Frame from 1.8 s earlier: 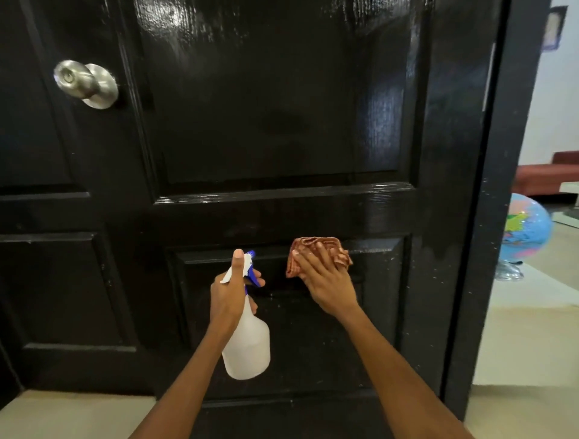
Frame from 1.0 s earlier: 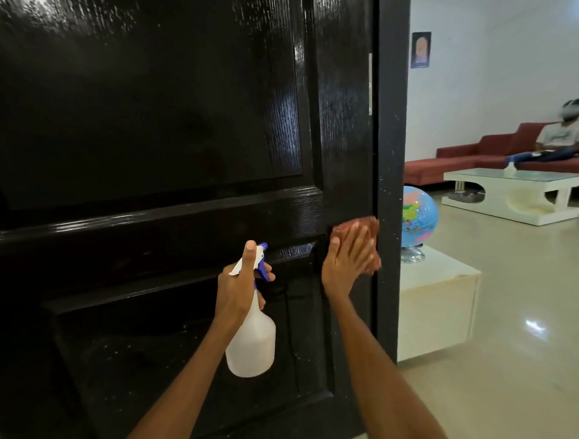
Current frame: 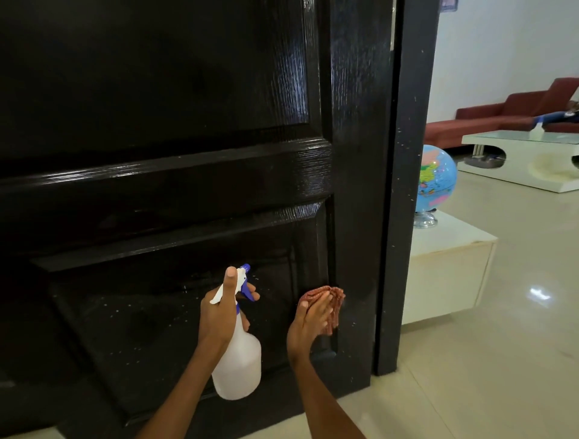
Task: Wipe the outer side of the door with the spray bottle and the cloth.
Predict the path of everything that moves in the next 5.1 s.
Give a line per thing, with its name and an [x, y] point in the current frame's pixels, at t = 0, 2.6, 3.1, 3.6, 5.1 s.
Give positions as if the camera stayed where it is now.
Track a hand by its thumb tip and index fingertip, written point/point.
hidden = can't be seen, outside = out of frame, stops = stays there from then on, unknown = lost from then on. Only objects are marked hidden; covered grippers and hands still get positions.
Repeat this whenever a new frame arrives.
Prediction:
white spray bottle with blue nozzle: [238, 348] hidden hidden [239, 433] [151, 395]
reddish-brown checked cloth: [323, 307] hidden hidden [321, 353] [254, 239]

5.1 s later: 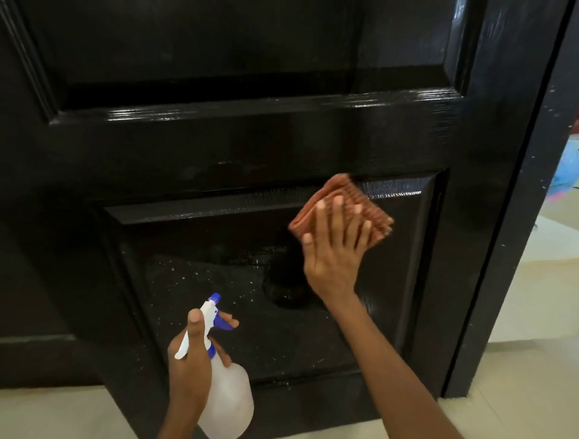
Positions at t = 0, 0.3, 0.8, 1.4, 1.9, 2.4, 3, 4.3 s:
white spray bottle with blue nozzle: [223, 380] [222, 394] [186, 417] outside outside [133, 437] outside outside
reddish-brown checked cloth: [341, 214] [323, 277] [302, 302] [249, 242] [234, 316] [215, 284] [147, 248] [126, 356]
left hand: [196, 316]/[228, 320] [199, 315]/[231, 331] [143, 348]/[182, 355] [62, 376]/[118, 370] [60, 373]/[119, 370] [79, 363]/[131, 359] outside/[42, 375] outside
right hand: [300, 248]/[314, 219] [306, 297]/[313, 267] [274, 327]/[281, 295] [210, 263]/[223, 230] [242, 339]/[217, 314] [220, 313]/[196, 286] [144, 289]/[121, 253] [142, 377]/[102, 370]

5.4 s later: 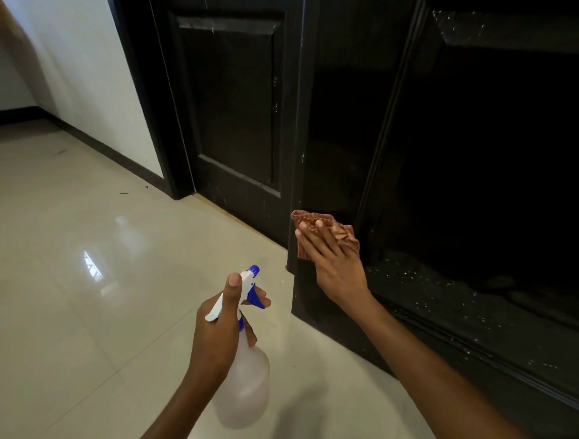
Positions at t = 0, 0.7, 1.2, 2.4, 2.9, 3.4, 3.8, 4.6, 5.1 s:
white spray bottle with blue nozzle: [243, 362] [251, 376] [289, 347] [348, 369] [355, 390] [406, 412] [406, 421] [359, 415] [329, 405]
reddish-brown checked cloth: [324, 234] [315, 312] [377, 258] [563, 238] outside [466, 321] outside outside [403, 326]
left hand: [236, 282]/[266, 295] [261, 299]/[275, 315] [296, 271]/[312, 292] [377, 276]/[384, 302] [380, 303]/[388, 328] [437, 322]/[445, 352] [441, 337]/[441, 355] [386, 339]/[387, 358] [353, 328]/[358, 351]
right hand: [323, 257]/[306, 229] [314, 336]/[297, 316] [371, 273]/[365, 240] [491, 270]/[519, 232] [573, 344]/outside [468, 351]/[462, 318] outside outside [380, 341]/[400, 317]

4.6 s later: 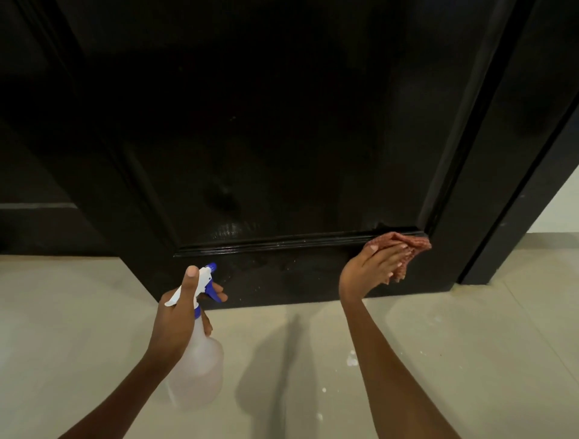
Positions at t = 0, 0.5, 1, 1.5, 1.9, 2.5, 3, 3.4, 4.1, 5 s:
white spray bottle with blue nozzle: [197, 351] [166, 364] [165, 381] [154, 390] [122, 396] [153, 389] [202, 363] [218, 360] [267, 342] [422, 216]
reddish-brown checked cloth: [398, 252] [241, 258] [339, 253] [297, 265] [191, 292] [320, 290] [282, 272] [379, 285] [398, 271] [515, 159]
left hand: [189, 273]/[215, 290] [157, 282]/[188, 300] [170, 286]/[191, 317] [170, 294]/[186, 318] [131, 301]/[156, 325] [167, 301]/[187, 327] [219, 277]/[236, 307] [233, 276]/[250, 305] [281, 263]/[295, 289] [481, 129]/[462, 180]
right hand: [368, 245]/[392, 246] [231, 282]/[233, 252] [315, 259]/[338, 243] [271, 281]/[283, 259] [195, 314]/[175, 299] [334, 312]/[306, 292] [303, 295]/[281, 271] [351, 276]/[365, 279] [390, 264]/[409, 262] [470, 176]/[517, 163]

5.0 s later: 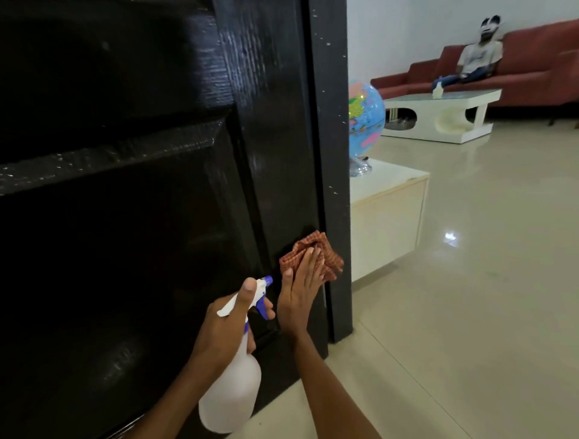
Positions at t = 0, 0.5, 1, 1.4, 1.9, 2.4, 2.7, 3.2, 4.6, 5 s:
white spray bottle with blue nozzle: [235, 371] [274, 381] [285, 384] [295, 374] [303, 360] [271, 232] [224, 123] outside [188, 219] [152, 266]
reddish-brown checked cloth: [311, 256] [328, 313] [343, 313] [351, 271] [351, 281] [341, 137] [336, 30] outside [337, 162] [340, 187]
left hand: [251, 283]/[266, 310] [283, 296]/[299, 320] [293, 309]/[309, 332] [296, 299]/[311, 324] [297, 300]/[317, 319] [264, 136]/[292, 173] outside/[251, 59] outside [146, 67]/[217, 137] [98, 115]/[182, 185]
right hand: [289, 277]/[314, 259] [331, 311]/[336, 308] [347, 304]/[347, 311] [335, 264]/[354, 254] [338, 282]/[358, 278] [325, 145]/[351, 126] [316, 43]/[341, 26] outside [325, 188]/[336, 161] [336, 177]/[343, 171]

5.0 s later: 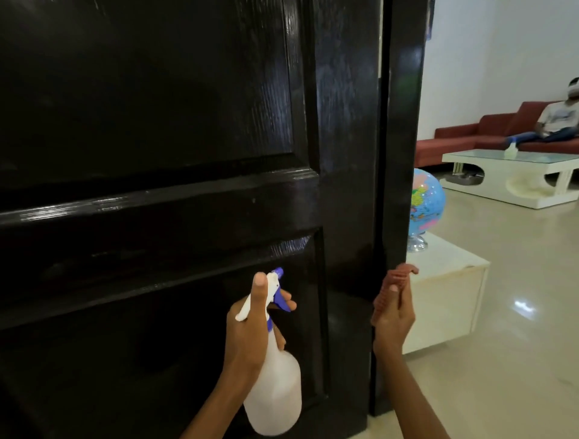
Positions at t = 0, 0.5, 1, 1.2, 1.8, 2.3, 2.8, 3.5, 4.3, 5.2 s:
white spray bottle with blue nozzle: [272, 364] [3, 315] hidden hidden hidden hidden hidden hidden hidden hidden
reddish-brown checked cloth: [394, 288] [292, 173] outside outside outside outside outside outside outside outside
left hand: [257, 270]/[286, 298] outside unknown

